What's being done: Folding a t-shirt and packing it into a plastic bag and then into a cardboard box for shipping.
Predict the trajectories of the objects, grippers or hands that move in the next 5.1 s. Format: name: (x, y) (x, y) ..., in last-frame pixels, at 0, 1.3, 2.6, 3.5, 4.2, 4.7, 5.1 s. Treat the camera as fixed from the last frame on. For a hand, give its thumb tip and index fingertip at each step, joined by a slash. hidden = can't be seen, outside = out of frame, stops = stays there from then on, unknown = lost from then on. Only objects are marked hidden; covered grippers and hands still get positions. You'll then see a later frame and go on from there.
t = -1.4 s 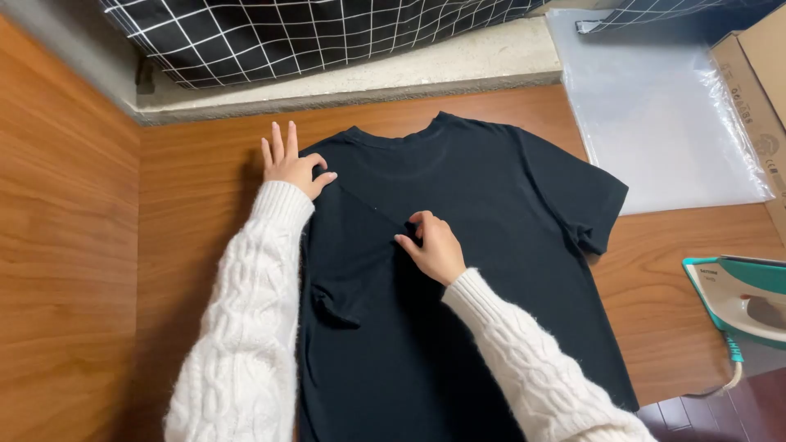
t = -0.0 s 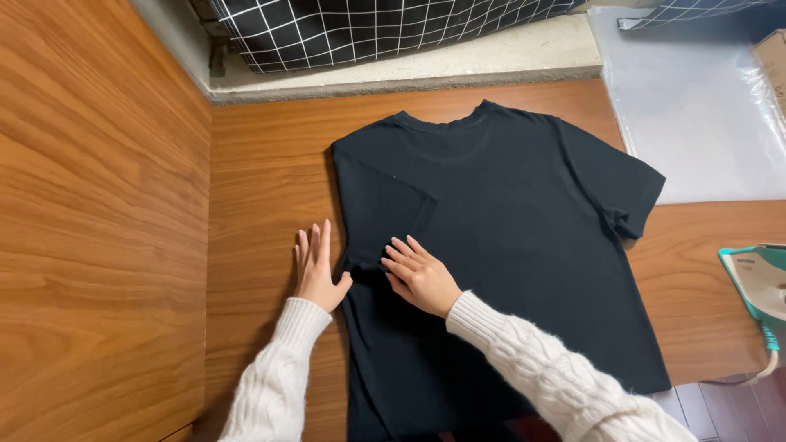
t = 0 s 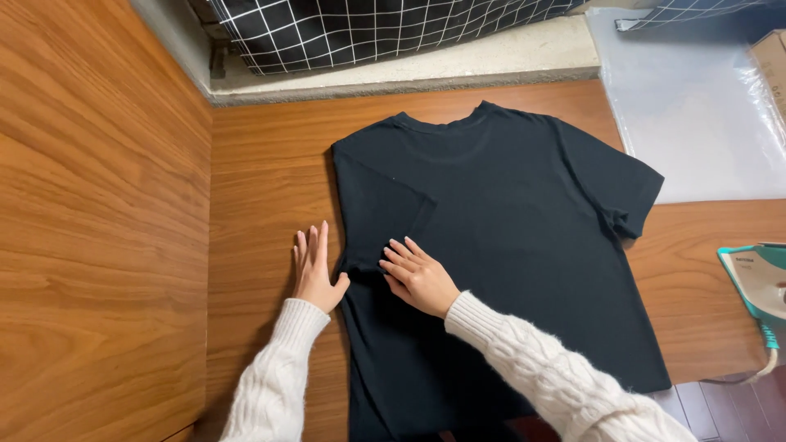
black t-shirt with printed graphic: (485, 264) (481, 258) (498, 258) (475, 246) (478, 245) (489, 254) (476, 252)
left hand: (345, 277)/(325, 224) (396, 219)/(376, 193) (508, 174)/(533, 173) (517, 199)/(508, 204) (510, 189)/(497, 195) (407, 184)/(400, 194) (336, 179)/(315, 182)
right hand: (385, 277)/(381, 263) (588, 161)/(590, 161) (603, 215)/(599, 200) (533, 126)/(532, 124) (546, 187)/(543, 160) (533, 218)/(516, 199) (564, 140)/(572, 131)

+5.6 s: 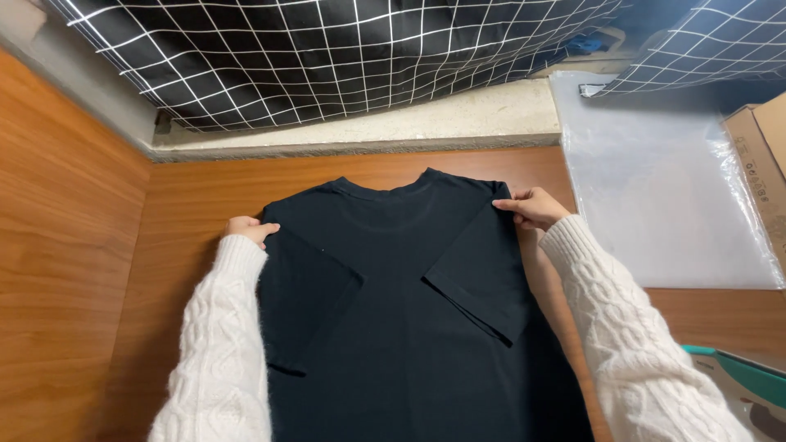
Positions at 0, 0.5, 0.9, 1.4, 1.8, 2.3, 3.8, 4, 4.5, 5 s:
black t-shirt with printed graphic: (403, 317) (405, 290) (405, 363) (410, 385) (408, 394) (408, 393) (411, 393) (407, 395) (408, 381) (409, 348)
left hand: (275, 229)/(258, 227) (269, 173)/(255, 173) (224, 283)/(241, 276) (286, 322)/(275, 323) (275, 351)/(272, 344) (322, 383)/(315, 379) (312, 370)/(290, 340) (358, 328)/(342, 291) (321, 305)/(303, 274) (319, 269)/(298, 241)
right hand: (496, 205)/(505, 211) (504, 148)/(506, 150) (556, 266)/(553, 259) (540, 308)/(542, 311) (536, 350)/(535, 323) (498, 369)/(509, 377) (505, 325)/(518, 295) (444, 310)/(445, 281) (479, 284)/(480, 253) unknown

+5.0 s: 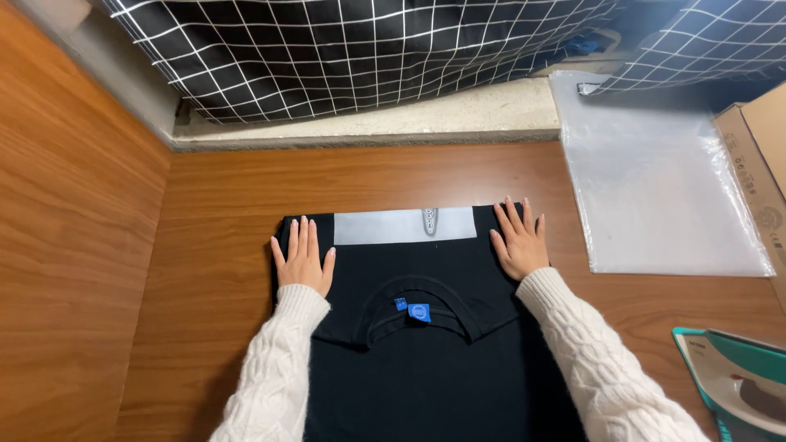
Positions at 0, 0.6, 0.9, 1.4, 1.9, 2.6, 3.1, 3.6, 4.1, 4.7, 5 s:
black t-shirt with printed graphic: (418, 325) (417, 281) (416, 282) (418, 287) (417, 271) (413, 335) (415, 331) (405, 281) (404, 281) (409, 294) (410, 296)
left hand: (333, 250)/(313, 224) (335, 206)/(317, 184) (306, 188)/(310, 170) (306, 195)/(296, 186) (288, 155)/(274, 146) (269, 379)/(249, 337) (288, 340)/(275, 341) (283, 299)/(271, 301) (278, 306)/(266, 310) (285, 338)/(279, 332) (286, 304)/(275, 304)

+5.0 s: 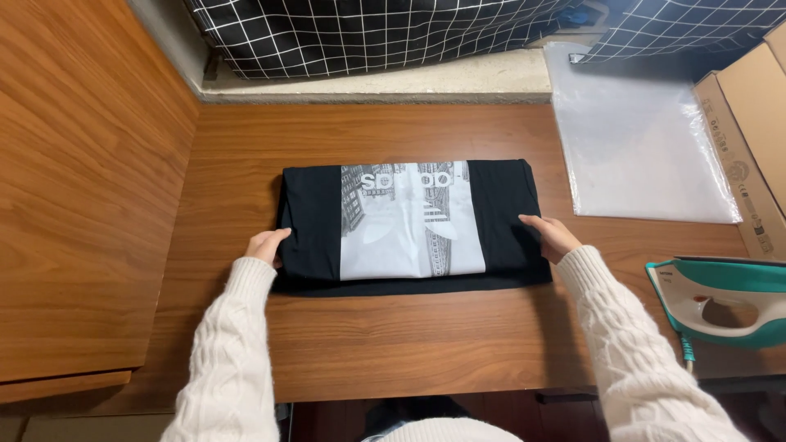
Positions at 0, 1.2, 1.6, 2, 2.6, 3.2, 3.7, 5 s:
left hand: (299, 230)/(289, 235) (293, 217)/(282, 222) (292, 205)/(283, 207) (295, 240)/(274, 244) (412, 291)/(407, 245) (315, 261)/(293, 239) (339, 204)/(332, 181) (318, 185)/(309, 166)
right hand: (516, 217)/(521, 219) (511, 209)/(518, 217) (512, 201)/(519, 206) (530, 220)/(534, 225) (413, 286)/(403, 254) (509, 233)/(523, 215) (453, 192)/(452, 167) (493, 172)/(501, 153)

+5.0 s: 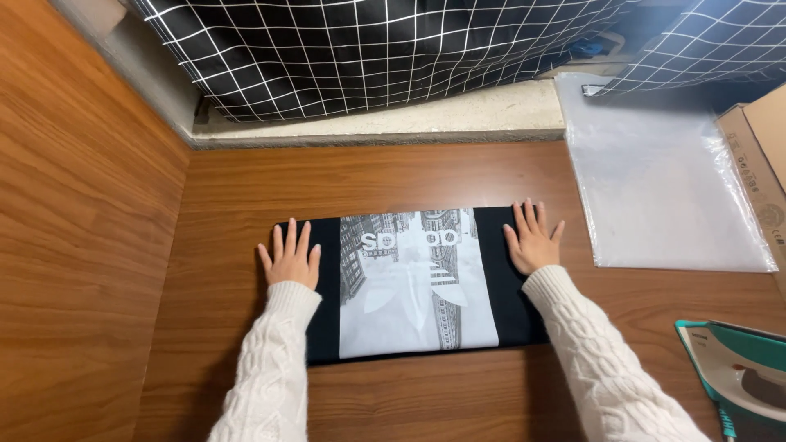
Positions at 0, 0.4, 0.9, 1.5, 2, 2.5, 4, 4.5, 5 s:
black t-shirt with printed graphic: (414, 282) (416, 286) (416, 292) (496, 307) (455, 302) (451, 300) (451, 311) (449, 309) (355, 301)
left hand: (318, 246)/(307, 224) (316, 298)/(306, 271) (356, 360)/(365, 332) (459, 371)/(461, 340) (371, 275)/(395, 282) (395, 286)/(380, 283) (449, 323)/(445, 290) (419, 340)/(416, 309) (311, 284)/(298, 253)
right hand: (505, 227)/(513, 204) (560, 275)/(565, 264) (533, 288)/(536, 277) (595, 266)/(600, 233) (397, 327)/(397, 288) (495, 220)/(496, 221) (473, 305)/(472, 277) (503, 329)/(507, 299) (389, 370)/(388, 333)

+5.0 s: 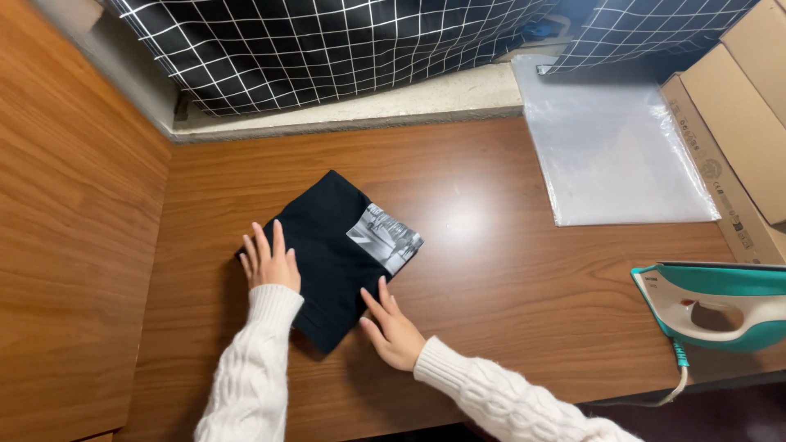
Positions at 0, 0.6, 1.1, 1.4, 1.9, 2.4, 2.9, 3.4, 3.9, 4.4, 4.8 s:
black t-shirt with printed graphic: (329, 260) (312, 247) (306, 246) (310, 232) stops
clear plastic bag: (610, 144) (610, 144) (610, 144) (610, 144) (610, 144) (610, 144) (614, 143) (613, 140) (576, 160) (505, 191) (486, 200)
left hand: (290, 254)/(276, 224) (320, 281)/(301, 260) (314, 278)/(293, 254) (314, 277)/(295, 253) (320, 265)/(296, 244) (320, 264)/(296, 244) (321, 264)/(297, 245) (319, 266)/(293, 246) (311, 254)/(289, 239) (417, 213)/(420, 217) (388, 190)/(374, 190)
right hand: (365, 321)/(363, 290) (305, 249)/(288, 232) (337, 200)/(335, 179) (450, 183)/(452, 169) (543, 196)/(557, 193) (559, 190)/(558, 193) (565, 185)/(569, 178) (545, 150)/(549, 137) (515, 177)/(513, 159) (481, 247)/(466, 230) (502, 276)/(483, 261)

